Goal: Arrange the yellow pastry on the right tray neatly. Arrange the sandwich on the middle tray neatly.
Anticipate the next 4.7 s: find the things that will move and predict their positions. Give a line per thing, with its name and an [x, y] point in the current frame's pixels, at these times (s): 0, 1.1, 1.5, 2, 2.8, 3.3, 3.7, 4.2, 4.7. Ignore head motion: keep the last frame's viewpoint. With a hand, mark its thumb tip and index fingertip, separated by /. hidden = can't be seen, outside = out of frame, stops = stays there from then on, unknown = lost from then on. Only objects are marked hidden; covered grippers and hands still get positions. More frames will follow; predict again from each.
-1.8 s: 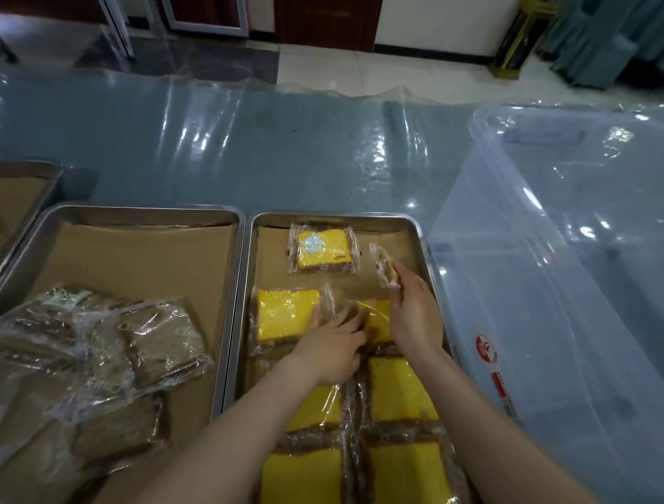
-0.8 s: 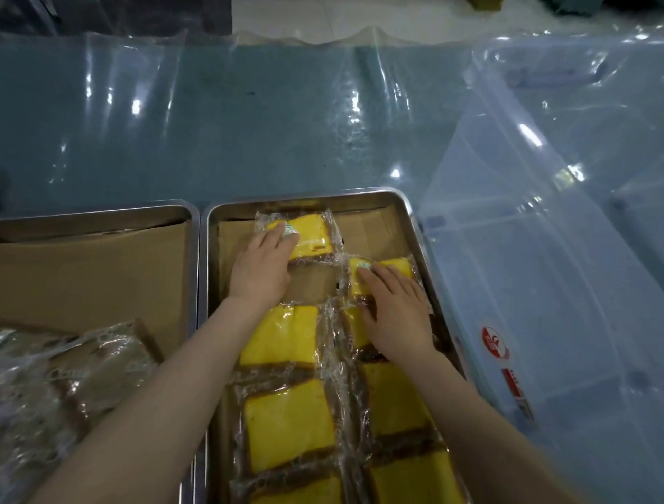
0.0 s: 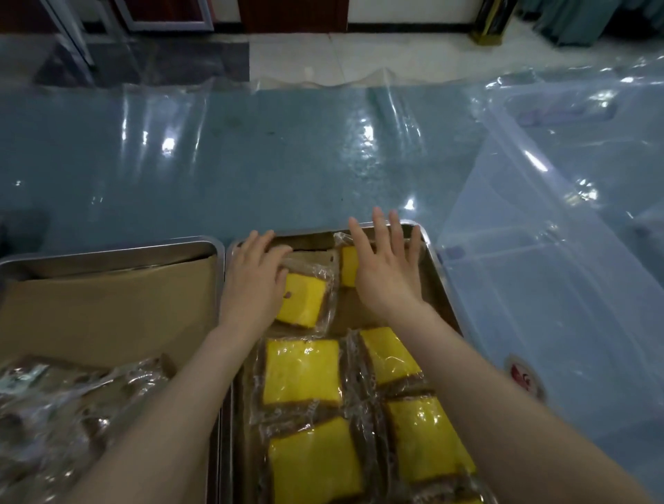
wrapped yellow pastry: [297, 298] [300, 283] stops
wrapped yellow pastry: [363, 265] [382, 269] stops
wrapped yellow pastry: [302, 371] [302, 371] [302, 371] [304, 360] [308, 344] stops
wrapped yellow pastry: [392, 354] [392, 354] [392, 354] [402, 337] [402, 325] stops
wrapped yellow pastry: [314, 460] [314, 460] [314, 460] [314, 460] [317, 448] [321, 431] stops
wrapped yellow pastry: [428, 436] [428, 436] [428, 436] [428, 436] [429, 427] [429, 410] stops
left hand: [282, 266]/[286, 246] [327, 293]/[311, 257] [329, 314]/[330, 277] [354, 403]/[346, 346] [371, 485]/[340, 426] outside/[334, 487] outside outside outside
right hand: [374, 263]/[356, 213] [346, 289]/[349, 255] [374, 299]/[371, 272] [369, 368]/[360, 329] [400, 462]/[402, 406] outside/[436, 459] outside/[443, 459] outside/[423, 483] outside

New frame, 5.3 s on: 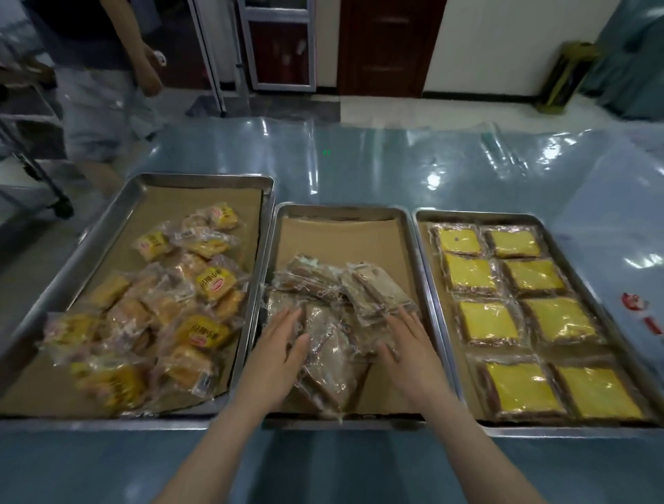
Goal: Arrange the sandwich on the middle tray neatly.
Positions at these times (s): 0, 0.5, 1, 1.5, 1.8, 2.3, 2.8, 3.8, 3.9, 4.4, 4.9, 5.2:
wrapped brown sandwich: [379, 288] [371, 276] [368, 232] [371, 231] [373, 232] [373, 229] stops
wrapped brown sandwich: [309, 277] [314, 272] [320, 274] [313, 263] [311, 241] [305, 228] [317, 228] stops
wrapped brown sandwich: hidden hidden hidden [311, 292] [311, 292] [311, 292] [311, 292] [314, 266] [314, 264] stops
wrapped brown sandwich: [359, 299] [360, 305] [363, 302] [363, 302] [363, 302] [363, 302] [363, 302] [378, 260] stops
wrapped brown sandwich: [371, 335] [371, 335] [371, 335] [371, 335] [371, 335] [371, 335] [371, 335] [371, 335] [371, 335] [365, 318] [380, 314] [383, 303]
wrapped brown sandwich: [323, 321] [323, 321] [323, 321] [323, 321] [323, 321] [323, 321] [323, 321] [323, 321] [323, 321] [323, 325] [319, 332] [316, 348]
left hand: [307, 333]/[300, 303] [315, 275]/[322, 254] [321, 286]/[323, 251] [308, 262]/[304, 250] [303, 222]/[298, 219] [329, 250]/[321, 224] [335, 252]/[332, 225] [338, 281]/[326, 251] [339, 277]/[325, 248] [331, 328]/[311, 294] [331, 335]/[315, 302] [320, 341]/[314, 344]
right hand: [378, 340]/[384, 310] [370, 285]/[370, 269] [368, 243]/[352, 232] [358, 253]/[355, 231] [382, 251]/[375, 242] [361, 251]/[357, 237] [352, 251]/[356, 226] [370, 286]/[359, 267] [370, 285]/[360, 267] [356, 331]/[353, 300] [387, 328]/[365, 303] [362, 332]/[353, 308]

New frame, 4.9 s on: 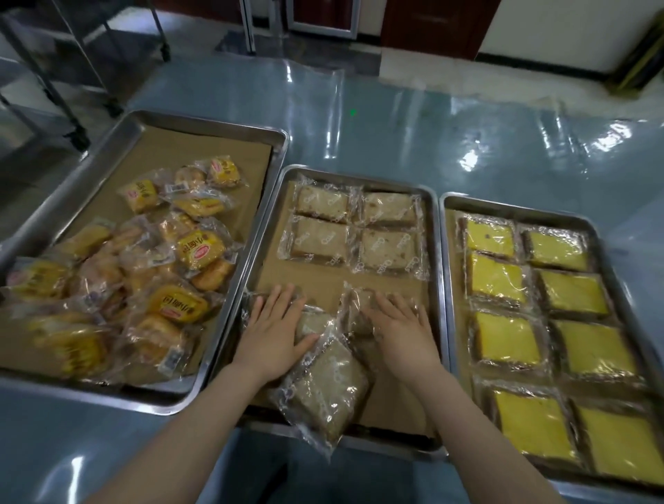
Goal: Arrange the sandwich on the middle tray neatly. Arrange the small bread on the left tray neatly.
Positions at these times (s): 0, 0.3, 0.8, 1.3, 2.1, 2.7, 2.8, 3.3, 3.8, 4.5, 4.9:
wrapped brown sandwich: [379, 314] [384, 302] stops
wrapped brown sandwich: [306, 324] [299, 343] [298, 302] [309, 291] stops
wrapped brown sandwich: [327, 387] [327, 387] [327, 387] [327, 387] [351, 391] [386, 389] [386, 390] [392, 395] [388, 393] [388, 393] hidden
wrapped brown sandwich: [255, 322] [255, 322] [255, 322] [259, 336] [265, 362] [300, 354] [299, 360] [285, 372] [277, 389] [197, 370] hidden
left hand: [318, 330]/[307, 288] [306, 334]/[298, 338] [270, 283]/[258, 283] [308, 319]/[310, 288] [280, 365]/[283, 325] [288, 371]/[279, 325] [302, 374]/[306, 328] [312, 406]/[313, 353] [293, 385]/[294, 335] [112, 275]/[109, 223] [101, 205]/[101, 160]
right hand: [384, 330]/[364, 298] [355, 331]/[349, 301] [363, 335]/[360, 294] [343, 336]/[355, 297] [354, 399]/[358, 360] [358, 403]/[353, 379] [361, 397]/[356, 370] [326, 378]/[325, 341] [318, 344]/[315, 326] [157, 269]/[159, 254] [142, 213]/[146, 204]

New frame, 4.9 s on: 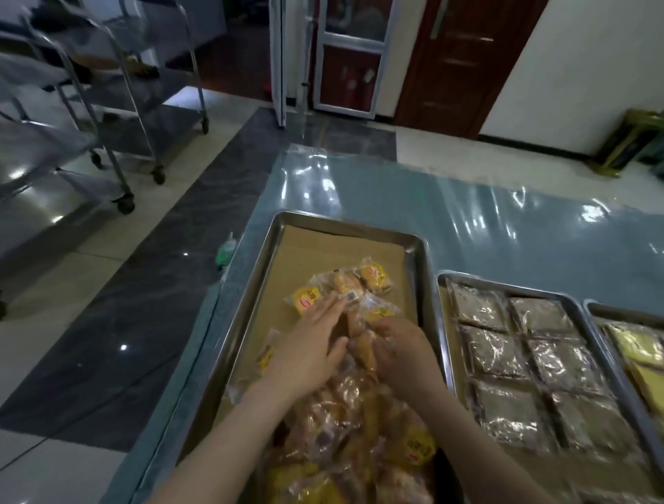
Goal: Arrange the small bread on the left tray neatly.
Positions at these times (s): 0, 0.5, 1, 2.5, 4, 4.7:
small bread in yellow packet: [307, 300] [299, 270] [295, 238] [303, 240] stops
small bread in yellow packet: [347, 284] [339, 272] [341, 243] [341, 251] [349, 248] [347, 246]
small bread in yellow packet: [375, 276] [375, 276] [375, 276] [375, 276] [375, 276] [388, 255]
left hand: [349, 335]/[349, 290] [319, 299]/[319, 264] [307, 264]/[309, 230] [308, 258]/[312, 231] [301, 251]/[315, 238] [318, 261]/[324, 235]
right hand: [372, 337]/[366, 324] [335, 290]/[337, 272] [351, 260]/[341, 233] [337, 256]/[344, 242] [348, 262]/[348, 242] [378, 261]/[389, 248]

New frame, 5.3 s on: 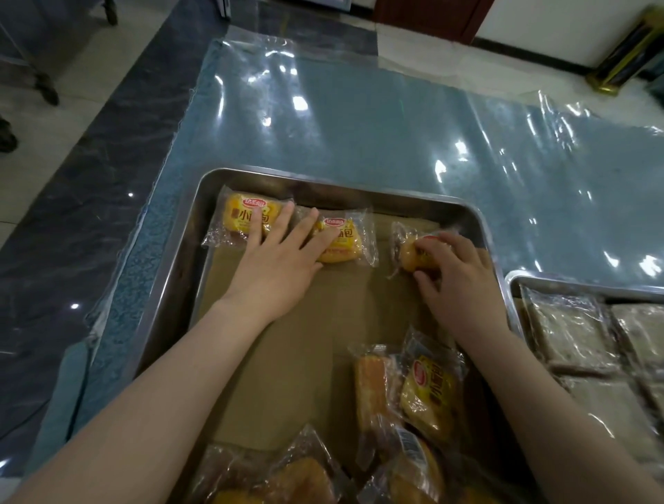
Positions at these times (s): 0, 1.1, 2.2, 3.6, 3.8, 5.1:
small bread in yellow packet: [430, 393] [447, 423] [415, 327] [428, 302] [438, 313] [430, 305]
small bread in yellow packet: [373, 390] [365, 376] [309, 285] [349, 297] stops
small bread in yellow packet: [413, 470] [413, 470] [413, 470] [413, 470] [413, 470] [308, 454]
left hand: [319, 256]/[336, 215] [369, 375]/[359, 336] [306, 309]/[309, 290] [348, 379]/[356, 313] [298, 458]/[300, 387] outside
right hand: [416, 273]/[420, 239] [441, 398]/[430, 361] [397, 336]/[415, 282] [411, 347]/[406, 320] [438, 351]/[428, 329] [322, 484]/[347, 385]

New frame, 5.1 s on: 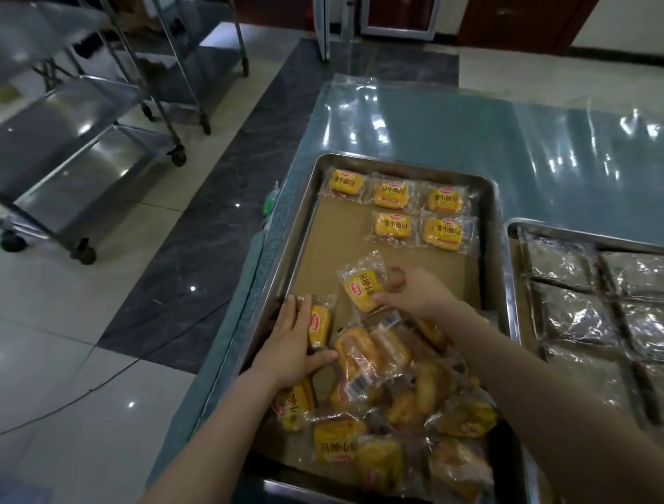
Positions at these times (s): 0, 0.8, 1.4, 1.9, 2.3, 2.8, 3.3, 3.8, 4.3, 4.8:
small bread in yellow packet: [316, 324] [351, 255] [338, 211] stops
small bread in yellow packet: [364, 288] [395, 285] [432, 265] [456, 265] stops
small bread in yellow packet: [356, 355] [356, 355] [356, 355] [335, 347] [329, 336] [324, 285] [303, 315] [309, 310] [322, 293] [329, 264]
small bread in yellow packet: [390, 346] [390, 346] [390, 346] [390, 346] [390, 346] [394, 319] [374, 269] [374, 272] [378, 298] [385, 266]
left hand: [338, 352]/[305, 290] [350, 283]/[344, 250] [353, 248]/[334, 220] [360, 309]/[361, 285] [344, 346]/[333, 298] [331, 289]/[334, 267] [298, 340]/[306, 335] [302, 345]/[312, 323] [292, 323]/[305, 302] [346, 302]/[343, 258]
right hand: [370, 296]/[389, 266] [397, 300]/[389, 280] [423, 270]/[429, 261] [427, 269]/[429, 280] [400, 303]/[401, 286] [372, 306]/[387, 261] [368, 304]/[362, 273] [375, 283]/[361, 279] [377, 294]/[367, 278] [384, 290]/[376, 247]

